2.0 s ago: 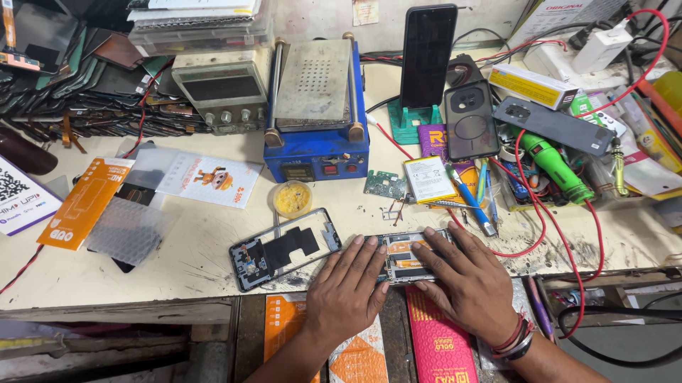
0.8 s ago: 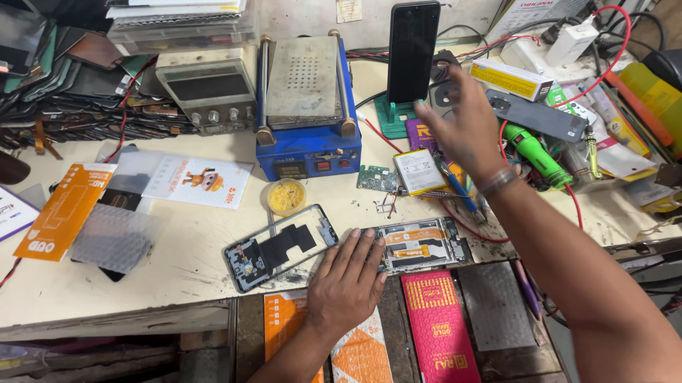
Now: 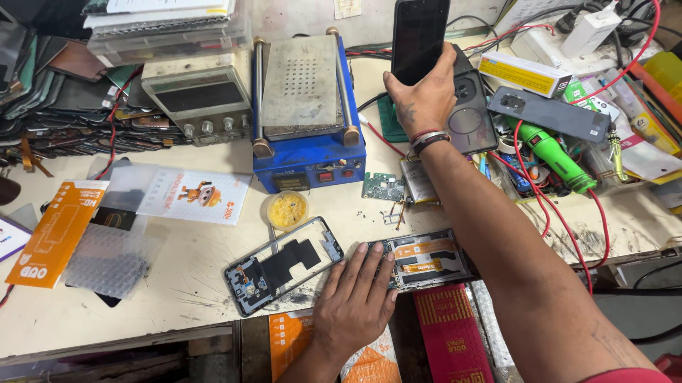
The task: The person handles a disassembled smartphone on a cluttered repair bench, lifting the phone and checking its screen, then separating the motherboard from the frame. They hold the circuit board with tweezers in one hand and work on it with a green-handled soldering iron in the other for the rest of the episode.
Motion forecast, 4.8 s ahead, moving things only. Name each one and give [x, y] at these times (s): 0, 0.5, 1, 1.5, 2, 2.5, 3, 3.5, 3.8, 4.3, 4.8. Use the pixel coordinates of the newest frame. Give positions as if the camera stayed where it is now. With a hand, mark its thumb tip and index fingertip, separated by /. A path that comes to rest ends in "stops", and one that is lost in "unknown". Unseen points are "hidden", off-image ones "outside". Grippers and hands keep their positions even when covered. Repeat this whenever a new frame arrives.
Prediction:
right hand: [385, 72]/[444, 35] [406, 93]/[409, 60] [430, 43]/[413, 57] [409, 76]/[406, 60] [410, 79]/[408, 63] [404, 103]/[406, 65] [406, 82]/[407, 66] [406, 81]/[408, 66] [410, 74]/[409, 65] stops

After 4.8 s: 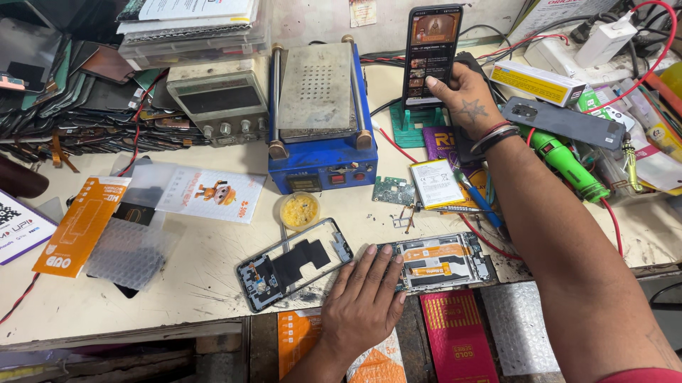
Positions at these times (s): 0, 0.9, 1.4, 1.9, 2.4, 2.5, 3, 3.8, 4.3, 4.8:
right hand: [424, 77]/[422, 70] [425, 81]/[437, 35] [427, 80]/[438, 40] [423, 85]/[429, 50] [418, 89]/[422, 49] [418, 88]/[422, 49] [405, 91]/[408, 51] [454, 202]/[452, 174] [453, 299]/[440, 275] [453, 310]/[448, 285]

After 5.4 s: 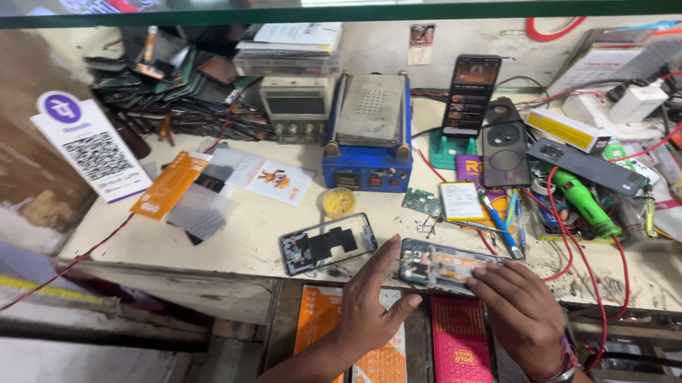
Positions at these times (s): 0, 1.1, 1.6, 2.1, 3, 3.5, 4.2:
opened phone chassis with orange flex cables: [452, 268] [427, 321] [426, 319] [426, 319] [425, 321] [427, 321] [431, 337]
dark teal phone motherboard: [416, 262] [414, 281] [416, 283] [414, 284] [415, 285] [415, 285] [425, 297]
left hand: [421, 295]/[394, 242] [420, 294]/[415, 269] [414, 299]/[413, 273] [414, 302]/[416, 282] [415, 303]/[415, 284] [412, 303]/[416, 286] [425, 314]/[428, 291]
right hand: [490, 294]/[475, 276] [452, 327]/[447, 308] [439, 330]/[433, 306] [437, 331]/[429, 305] [436, 334]/[429, 306] [437, 331]/[430, 304] [448, 335]/[440, 318]

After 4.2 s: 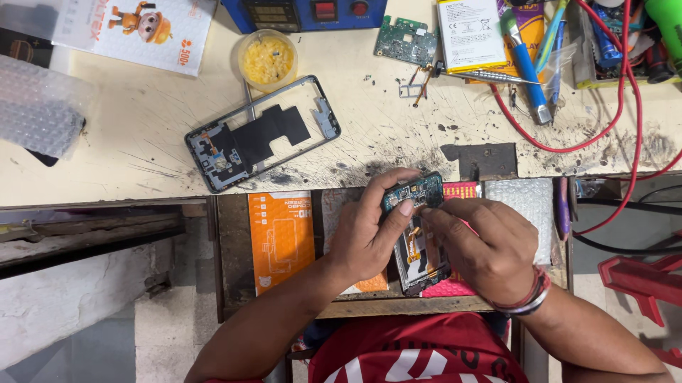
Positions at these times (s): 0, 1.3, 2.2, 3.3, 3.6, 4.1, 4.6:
dark teal phone motherboard: [413, 195] [412, 192] [408, 203] stops
left hand: [409, 203]/[412, 171] [417, 208]/[413, 161] [425, 217]/[420, 187] [420, 217]/[418, 191] [418, 217]/[416, 189] stops
right hand: [436, 223]/[429, 208] [439, 221]/[446, 209] [456, 214]/[444, 184] [465, 220]/[435, 191] [463, 221]/[433, 193] [463, 233]/[428, 187] [463, 223]/[427, 194]

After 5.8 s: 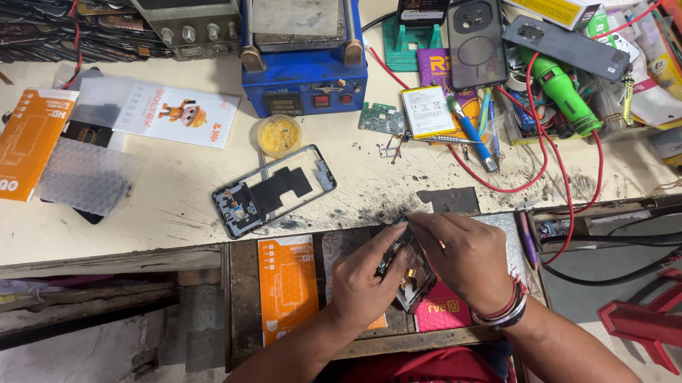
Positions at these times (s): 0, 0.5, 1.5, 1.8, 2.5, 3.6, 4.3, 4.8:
opened phone chassis with orange flex cables: [409, 270] [408, 278] [407, 280] [406, 281] [407, 284] [421, 271] stops
dark teal phone motherboard: [394, 245] [387, 248] [387, 248] [386, 247] [386, 245] [405, 236] [415, 240] [422, 234]
left hand: [406, 252]/[400, 224] [402, 248]/[393, 215] [402, 249]/[392, 212] [403, 250]/[391, 213] [403, 247]/[391, 213] [415, 256]/[400, 208] [416, 262]/[397, 205] [417, 256]/[401, 206]
right hand: [416, 230]/[414, 217] [412, 240]/[408, 217] [414, 243]/[410, 223] [412, 240]/[412, 228] [408, 236]/[413, 232] [451, 258]/[449, 237] [440, 262]/[444, 224] [445, 263]/[455, 223]

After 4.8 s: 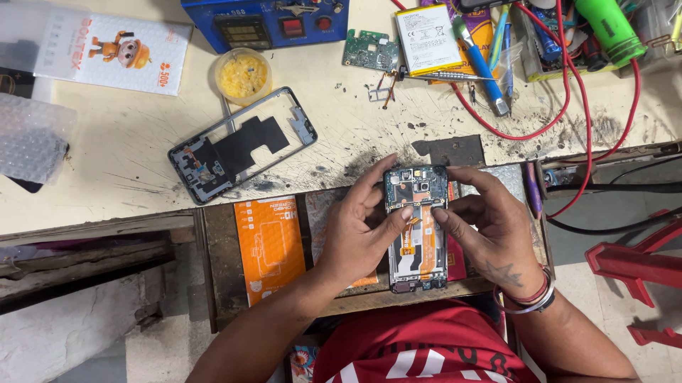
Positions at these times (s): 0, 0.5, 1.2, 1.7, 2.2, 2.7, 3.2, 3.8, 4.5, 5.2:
opened phone chassis with orange flex cables: [417, 229] [417, 229] [411, 228] [394, 182] [230, 142] [165, 62] [164, 53] stops
dark teal phone motherboard: [416, 187] [419, 187] [482, 164] [435, 222] [464, 184] [447, 194] [442, 188] [410, 151] [398, 151] [397, 152]
left hand: [410, 212]/[393, 156] [414, 213]/[395, 156] [398, 199]/[381, 153] [379, 188]/[351, 134] [225, 140]/[134, 88] [158, 56]/[115, 16] [148, 53]/[120, 25] [390, 182]/[386, 136] [384, 176]/[377, 138] [381, 190]/[380, 156]
right hand: [440, 217]/[453, 174] [440, 209]/[437, 181] [505, 171]/[498, 162] [458, 215]/[442, 214] [485, 177]/[465, 171] [467, 191]/[452, 188] [465, 195]/[452, 182] [429, 155]/[422, 130] [422, 154]/[418, 123] [427, 169]/[421, 148]

